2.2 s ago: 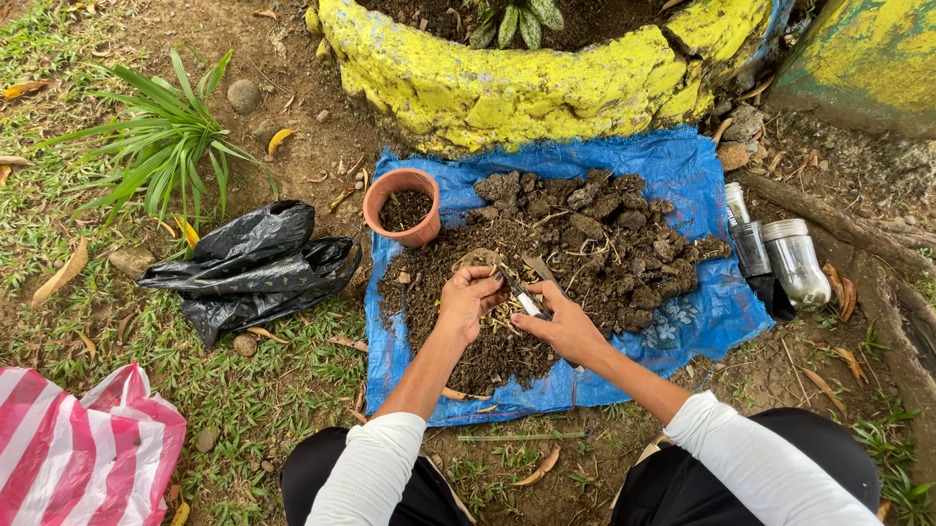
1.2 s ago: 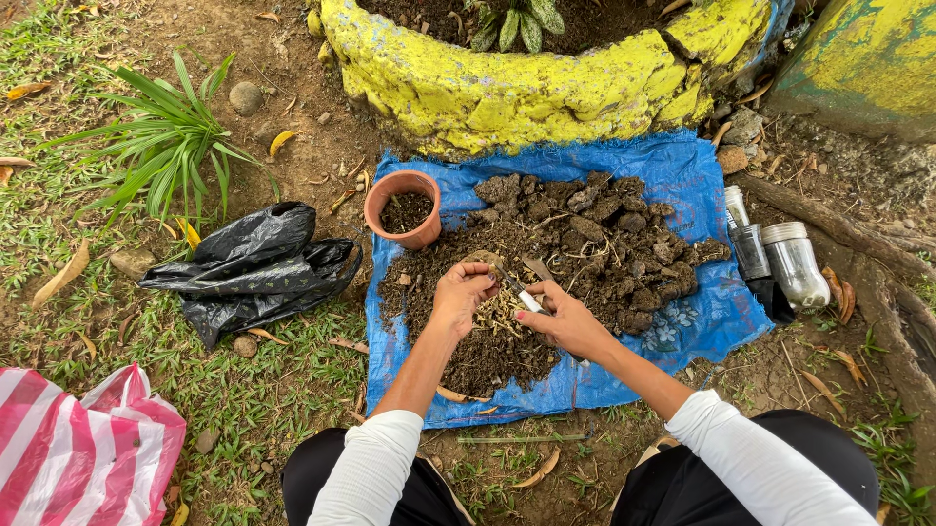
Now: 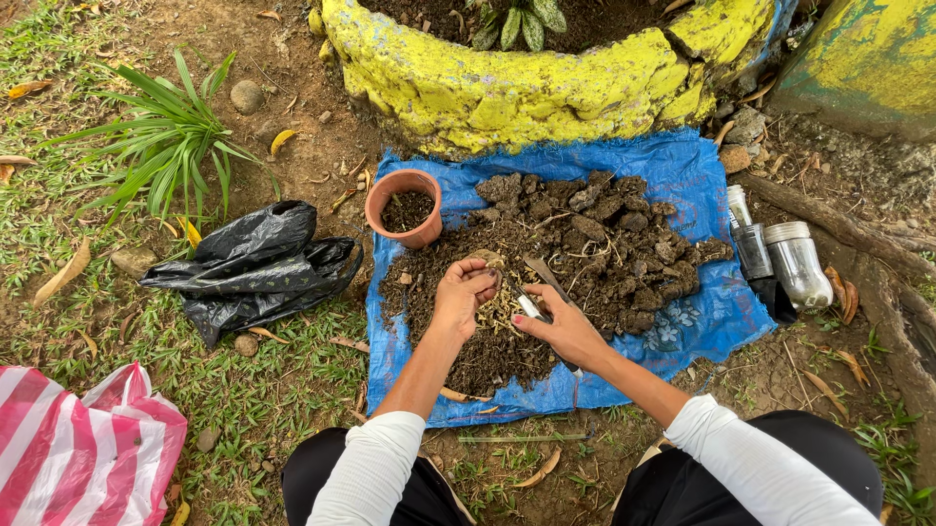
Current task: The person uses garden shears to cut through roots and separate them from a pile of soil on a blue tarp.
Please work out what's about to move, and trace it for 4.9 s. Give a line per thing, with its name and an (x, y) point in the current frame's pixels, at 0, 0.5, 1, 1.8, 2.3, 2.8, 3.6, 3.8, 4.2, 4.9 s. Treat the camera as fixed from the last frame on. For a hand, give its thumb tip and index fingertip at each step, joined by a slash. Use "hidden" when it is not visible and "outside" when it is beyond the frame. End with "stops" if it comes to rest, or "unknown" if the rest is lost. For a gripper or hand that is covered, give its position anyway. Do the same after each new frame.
left hand: (490, 275)/(482, 264) (495, 277)/(486, 268) (494, 287)/(489, 261) (485, 274)/(494, 276) (494, 278)/(502, 291) (491, 282)/(492, 282) (493, 276)/(492, 271) (495, 276)/(493, 271) (493, 273)/(492, 266) (487, 269)/(487, 263)
right hand: (516, 321)/(527, 288) (520, 312)/(525, 298) (520, 323)/(529, 286) (522, 314)/(526, 281) (524, 318)/(525, 289) (518, 316)/(526, 291) (513, 321)/(525, 287) (519, 320)/(528, 295) (521, 312)/(527, 312) (523, 314)/(527, 293)

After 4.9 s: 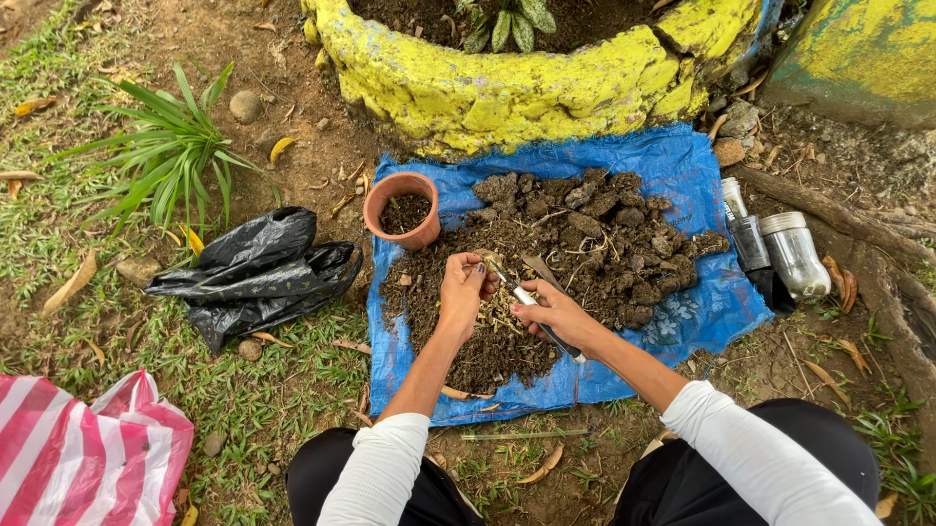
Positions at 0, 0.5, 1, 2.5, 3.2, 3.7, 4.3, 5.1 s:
garden shears with white and black handles: (529, 302) (529, 301) (529, 300) (573, 291) (565, 294) (554, 259) (556, 261) (524, 296)
long dried olive-brown plant piece: hidden hidden hidden hidden hidden (516, 275) (516, 283) (498, 289)
left hand: (480, 268)/(480, 261) (489, 273)/(481, 261) (481, 266)/(477, 258) (484, 308)/(494, 286) (503, 311)/(501, 309) (499, 298)/(512, 289) (497, 306)/(501, 286) (502, 284)/(492, 275)
right hand: (515, 309)/(520, 290) (514, 314)/(517, 297) (514, 307)/(515, 288) (552, 323)/(558, 276) (539, 319)/(555, 274) (537, 272)/(560, 235) (550, 283)/(557, 254) (528, 319)/(528, 272)

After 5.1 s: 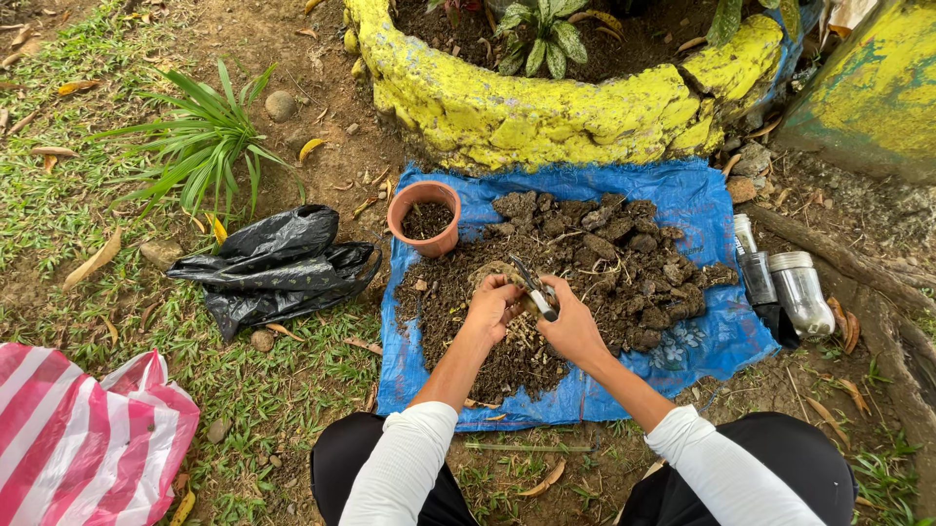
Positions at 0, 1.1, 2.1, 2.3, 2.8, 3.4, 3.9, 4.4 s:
garden shears with white and black handles: (541, 301) (570, 309) (557, 301) (556, 300) (555, 304) (552, 307) (561, 300) (556, 307)
long dried olive-brown plant piece: (513, 294) (510, 275) (508, 291) (509, 290) (515, 282) (510, 283) (505, 290) (510, 283)
right hand: (543, 323)/(546, 278) (551, 325)/(565, 288) (548, 319)/(552, 285) stops

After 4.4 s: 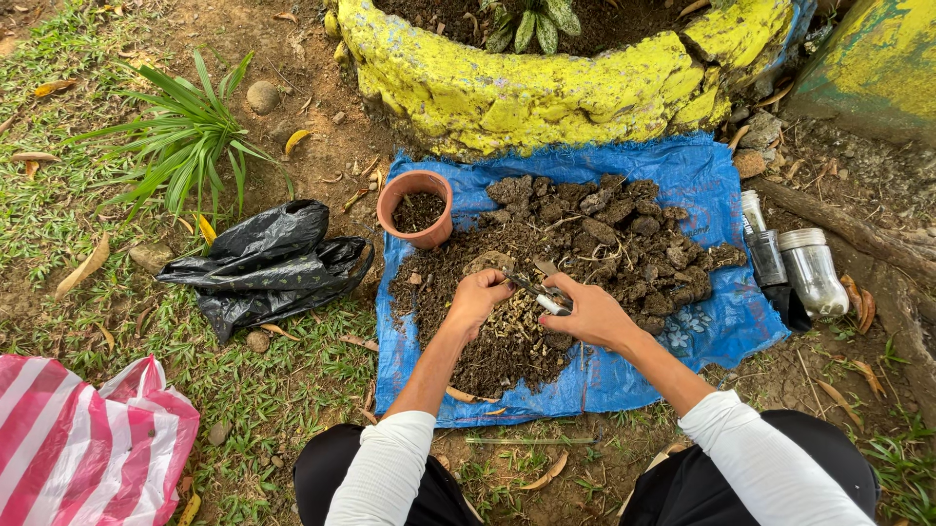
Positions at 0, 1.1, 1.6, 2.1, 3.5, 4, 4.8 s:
left hand: (513, 288)/(515, 286) (502, 278)/(499, 264) (510, 292)/(504, 262) (510, 291)/(496, 253) (511, 281)/(503, 269) (503, 274)/(506, 265) (506, 282)/(512, 275)
right hand: (543, 323)/(546, 284) (534, 318)/(547, 285) (533, 324)/(545, 291) (530, 326)/(541, 289) (528, 313)/(536, 293) stops

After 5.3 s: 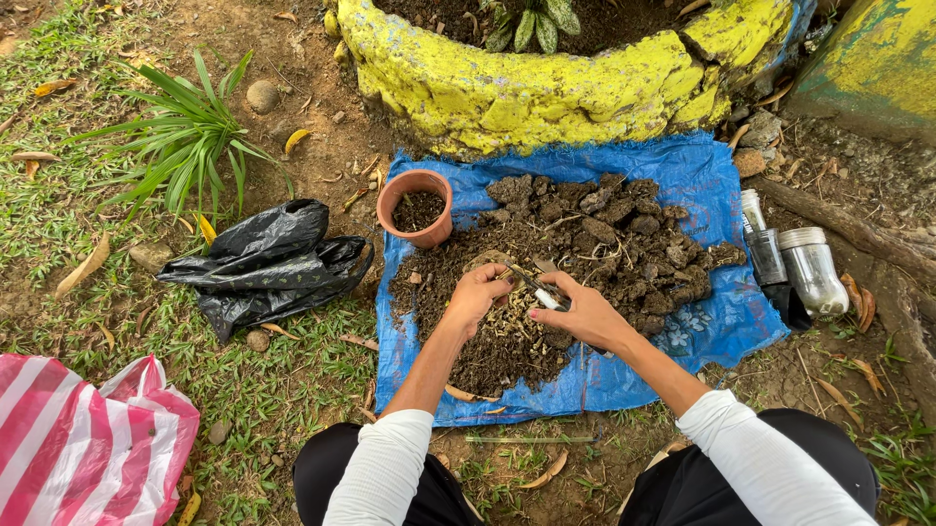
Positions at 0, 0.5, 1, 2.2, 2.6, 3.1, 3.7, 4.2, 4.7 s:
left hand: (514, 282)/(517, 279) (501, 273)/(502, 268) (512, 276)/(514, 274) (508, 284)/(512, 282) (513, 288)/(514, 289) (503, 271)/(504, 268) (505, 276)/(509, 274) stops

